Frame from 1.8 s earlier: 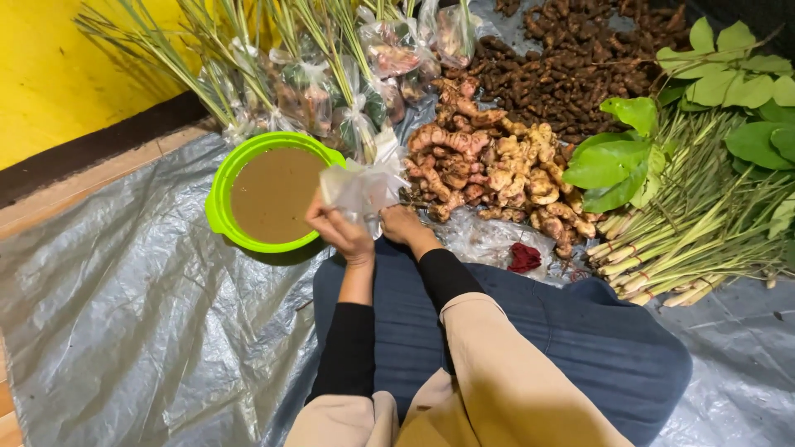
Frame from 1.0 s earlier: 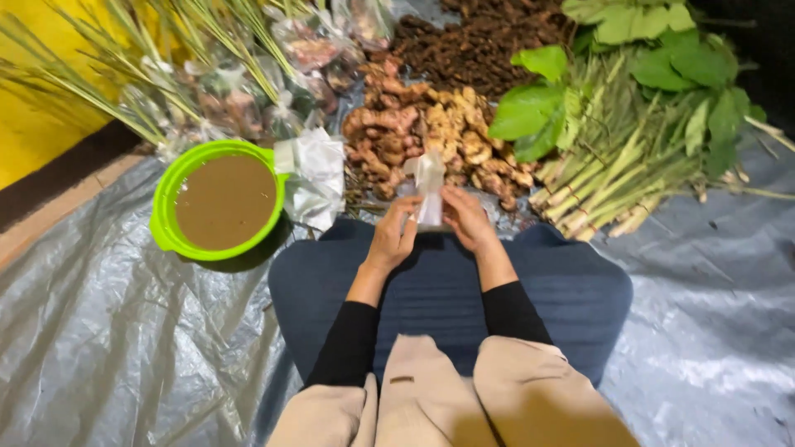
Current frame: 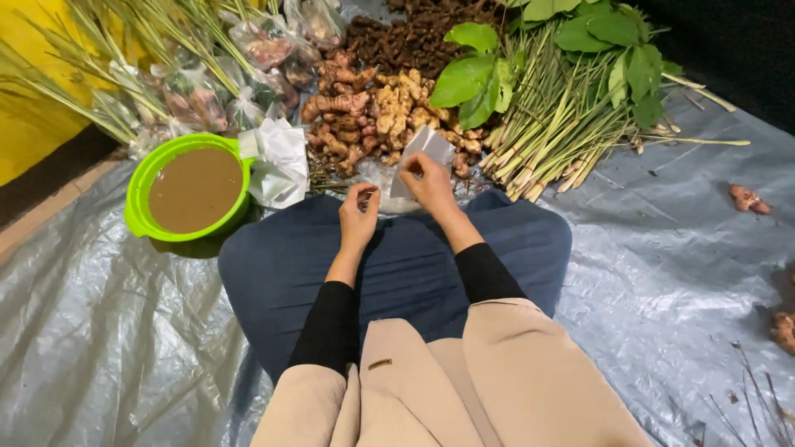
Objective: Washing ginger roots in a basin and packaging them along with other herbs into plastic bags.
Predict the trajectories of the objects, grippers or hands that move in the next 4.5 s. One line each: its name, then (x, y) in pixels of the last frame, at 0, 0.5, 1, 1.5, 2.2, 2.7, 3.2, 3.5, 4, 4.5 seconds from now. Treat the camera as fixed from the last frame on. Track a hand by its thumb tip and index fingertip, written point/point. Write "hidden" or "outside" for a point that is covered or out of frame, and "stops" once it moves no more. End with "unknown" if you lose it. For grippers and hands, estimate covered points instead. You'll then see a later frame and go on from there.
clear plastic bag: (420, 159) (394, 167) (389, 173) (384, 176) (405, 169) (397, 171) (411, 159) (407, 166) (389, 179) (392, 178)
left hand: (377, 194)/(373, 187) (389, 170)/(397, 176) (385, 172)/(393, 171) (391, 180)/(387, 178) (409, 187)/(387, 145) (375, 164)/(375, 155) (389, 184)/(392, 166) (385, 188)/(381, 183) (361, 178)/(353, 181) (357, 182)/(339, 157)
right hand: (398, 176)/(404, 168) (402, 193)/(397, 161) (405, 179)/(403, 167) (390, 177)/(393, 174) (417, 148)/(420, 140) (410, 158)/(408, 141) (436, 139)/(434, 129) (432, 150)/(433, 133) (423, 170)/(428, 150) (438, 165)/(433, 160)

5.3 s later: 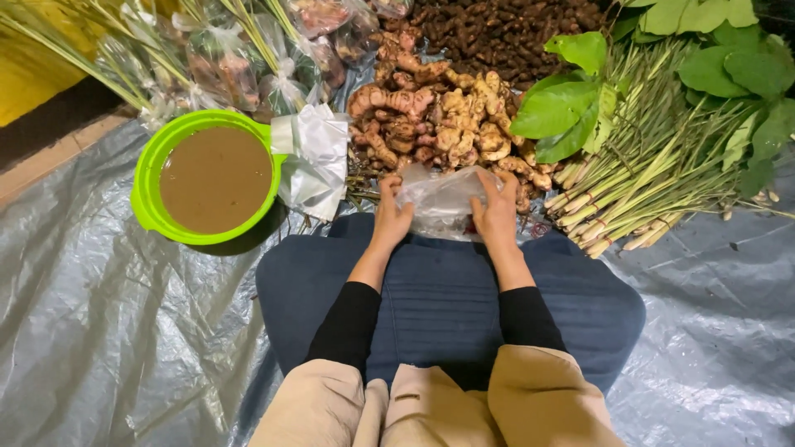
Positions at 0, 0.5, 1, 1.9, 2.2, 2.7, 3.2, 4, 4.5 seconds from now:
clear plastic bag: (441, 199) (434, 208) (461, 211) (464, 209) (434, 213) (445, 214) (436, 215) (440, 212) (442, 211)
pinkish ginger root: (379, 149) (379, 149) (378, 151) (373, 148) (409, 154) (434, 216) (462, 210) (439, 216) (439, 217)
left hand: (411, 206)/(401, 180) (416, 213)/(408, 193) (419, 222)/(401, 186) (429, 217)/(401, 186) (415, 211)/(402, 197) (417, 209)/(400, 206) (408, 203)/(404, 210) (420, 201)/(410, 199) (422, 199)/(405, 193)
right hand: (474, 199)/(477, 171) (433, 167)/(442, 173) (385, 175)/(403, 168) (377, 162)/(386, 152) (448, 157)/(443, 156) (471, 213)/(462, 206) (496, 201)/(488, 203) (459, 205)/(463, 198) (468, 209)/(466, 207)

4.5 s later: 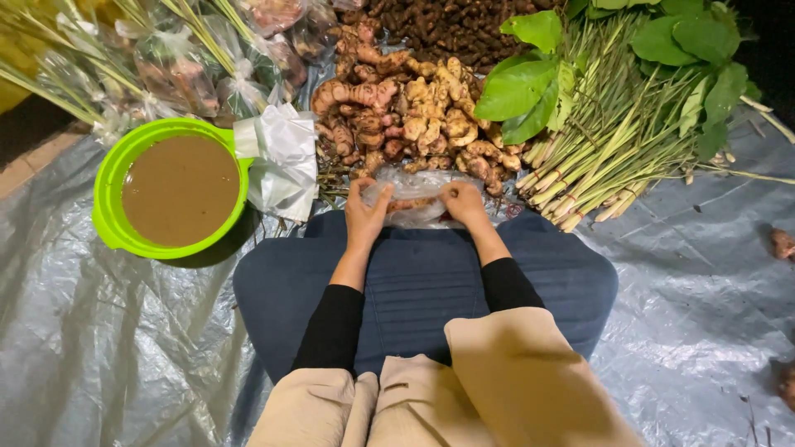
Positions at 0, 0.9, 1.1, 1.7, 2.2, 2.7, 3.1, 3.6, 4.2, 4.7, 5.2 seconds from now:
clear plastic bag: (414, 197) (423, 200) (421, 199) (427, 200) (432, 201) (429, 201) (429, 202) (417, 201) (420, 199) (426, 200) (440, 186)
yellowish ginger root: hidden hidden hidden (491, 156) (484, 159) (500, 155) (474, 163) (410, 197) (419, 196) (421, 193) (434, 179)
left hand: (392, 187)/(374, 183) (381, 189)/(383, 185) (374, 188)/(378, 181) (393, 203)/(377, 175) (395, 194)/(385, 171) (401, 199)/(379, 175) (395, 200)/(381, 174) (391, 194)/(381, 174) (396, 196)/(383, 179) (400, 194)/(380, 178) (408, 167)/(396, 156)
right hand: (440, 194)/(438, 192) (465, 184)/(462, 172) (469, 183)/(462, 182) (458, 198)/(468, 182) (473, 174)/(486, 149) (500, 159)/(506, 142) (474, 170)/(478, 150) (421, 209)/(416, 185) (435, 206)/(440, 194) (504, 176)/(503, 173) (533, 135)/(532, 131)

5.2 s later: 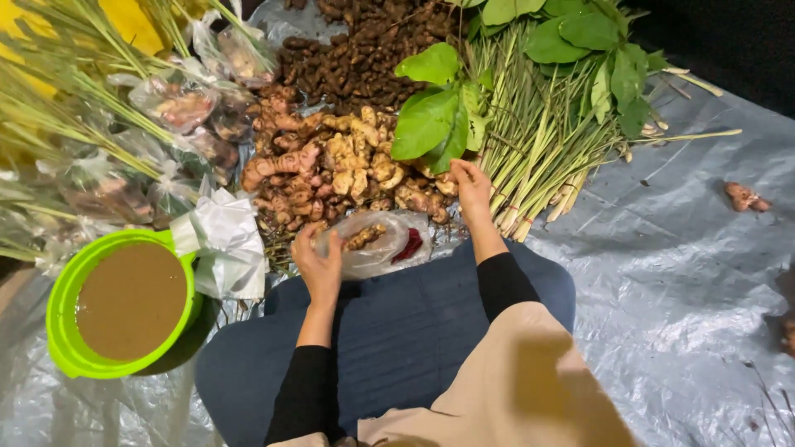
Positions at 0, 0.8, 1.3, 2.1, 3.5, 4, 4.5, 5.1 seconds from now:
clear plastic bag: (370, 243) (349, 241) stops
yellowish ginger root: (364, 237) (349, 244) stops
leafy green sprig: (441, 102) (441, 98) (434, 103) (431, 109) (429, 115) (428, 121) (436, 112) (439, 121)
large green leaf: (424, 124) (424, 124) (434, 155) (437, 159) (445, 174) (444, 179) (441, 176) (444, 204)
left hand: (336, 233)/(321, 226) (450, 117)/(447, 94) (442, 121)/(441, 117) (443, 128)/(443, 126) (438, 123)/(436, 131) (442, 128)/(434, 129) (456, 123)/(442, 127) (440, 166)/(430, 157)
right hand: (455, 164)/(453, 159) (453, 167)/(451, 164) (457, 118)/(457, 112) (461, 116)/(461, 119) (450, 119)/(448, 121) (458, 126)/(453, 124) (461, 131)/(451, 137) (456, 155)/(467, 137)

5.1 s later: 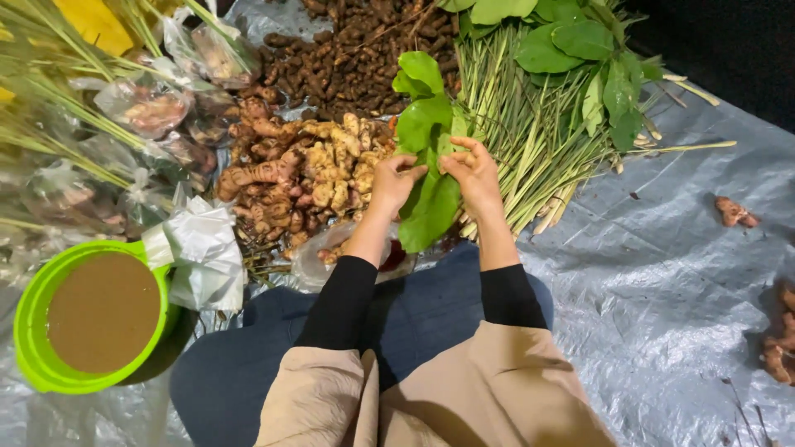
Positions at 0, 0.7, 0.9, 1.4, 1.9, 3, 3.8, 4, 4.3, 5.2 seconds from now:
yellowish ginger root: (332, 255) (344, 242) (348, 239) hidden hidden hidden hidden hidden hidden hidden
large green leaf: (430, 209) (374, 235) (378, 215) (334, 249) (344, 234) (330, 249) (333, 251) (327, 254) (328, 252) (328, 246)
small orange-brown turmeric piece: hidden hidden hidden hidden hidden (414, 159) (356, 212) (348, 235) (338, 266) (327, 266)
left hand: (427, 169)/(416, 158) (349, 224)/(338, 210) (322, 241)/(282, 232) (311, 258)/(291, 235) (304, 259)/(286, 230) (309, 260)/(298, 230) (315, 266)/(307, 232) (315, 267)/(307, 233) (312, 265)/(303, 232) (307, 262)/(296, 229)
right hand: (442, 159)/(454, 139) (377, 235)/(381, 212) (384, 214)/(393, 194) (348, 247)/(324, 246) (340, 267)/(330, 231) (410, 169)/(406, 154) (364, 209)/(359, 192) (333, 248)/(324, 231) (332, 260)/(329, 240) (457, 175)/(463, 173)

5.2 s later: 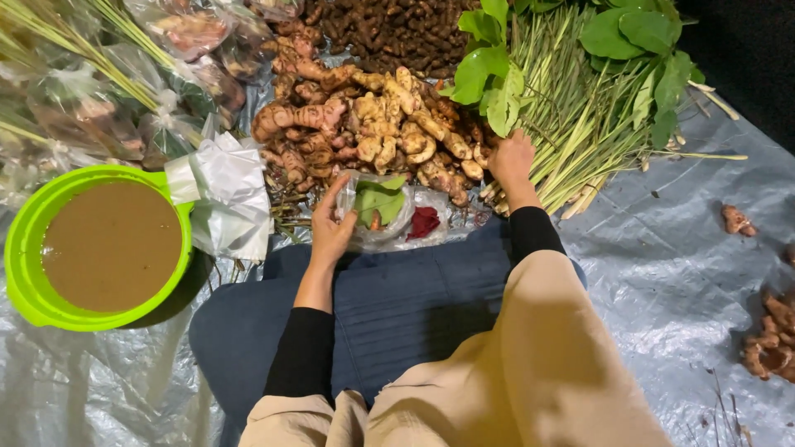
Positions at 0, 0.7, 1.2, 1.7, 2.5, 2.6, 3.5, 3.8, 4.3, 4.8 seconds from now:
small brown turmeric piece: hidden (506, 149) (373, 221) (377, 223) (377, 219) (378, 220) hidden hidden hidden hidden
small lemongrass bundle: hidden hidden (553, 145) (553, 145) (553, 145) (553, 145) (553, 145) (553, 145) (564, 148) (537, 152)
left hand: (353, 214)/(349, 177) (352, 217)/(348, 179) (354, 217)/(348, 181) (357, 220)/(350, 182) (348, 215)/(341, 189) (347, 217)/(336, 190) (365, 207)/(350, 198) (365, 210)/(351, 190) stops
right hand: (496, 153)/(501, 152) (503, 155)/(520, 148) (400, 207)/(402, 194) (415, 225)/(421, 215) (405, 193)/(414, 181) (397, 201)/(413, 179) (408, 195)/(427, 180) (419, 199)/(417, 185) (530, 182)/(549, 179) (504, 191)/(514, 185)

